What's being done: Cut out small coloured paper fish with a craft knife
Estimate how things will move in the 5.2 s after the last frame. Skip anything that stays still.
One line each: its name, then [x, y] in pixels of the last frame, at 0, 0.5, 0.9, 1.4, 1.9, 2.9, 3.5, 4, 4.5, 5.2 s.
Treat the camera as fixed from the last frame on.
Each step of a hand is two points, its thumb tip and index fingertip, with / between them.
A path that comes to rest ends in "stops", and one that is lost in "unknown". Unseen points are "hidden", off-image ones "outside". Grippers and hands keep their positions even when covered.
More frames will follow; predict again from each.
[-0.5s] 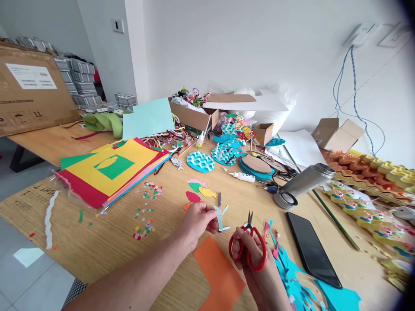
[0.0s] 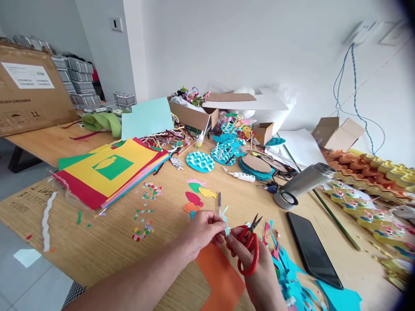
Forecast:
red-handled scissors: [249, 239] [248, 240] [230, 250] [228, 247] stops
small light blue paper piece: [226, 225] [220, 214] [215, 209] [216, 210] stops
left hand: [231, 226]/[225, 228] [226, 215]/[219, 219] [217, 204]/[215, 211] [223, 210]/[216, 216] [220, 208]/[219, 216] [220, 211]/[218, 217] [220, 210]/[219, 217] [220, 211]/[219, 217] [220, 210]/[219, 217] [223, 210]/[219, 219]
right hand: [227, 234]/[230, 236] [238, 229]/[228, 241] [218, 236]/[219, 262] [213, 239]/[218, 263] [212, 240]/[219, 263] [213, 238]/[218, 262] [215, 237]/[219, 262] stops

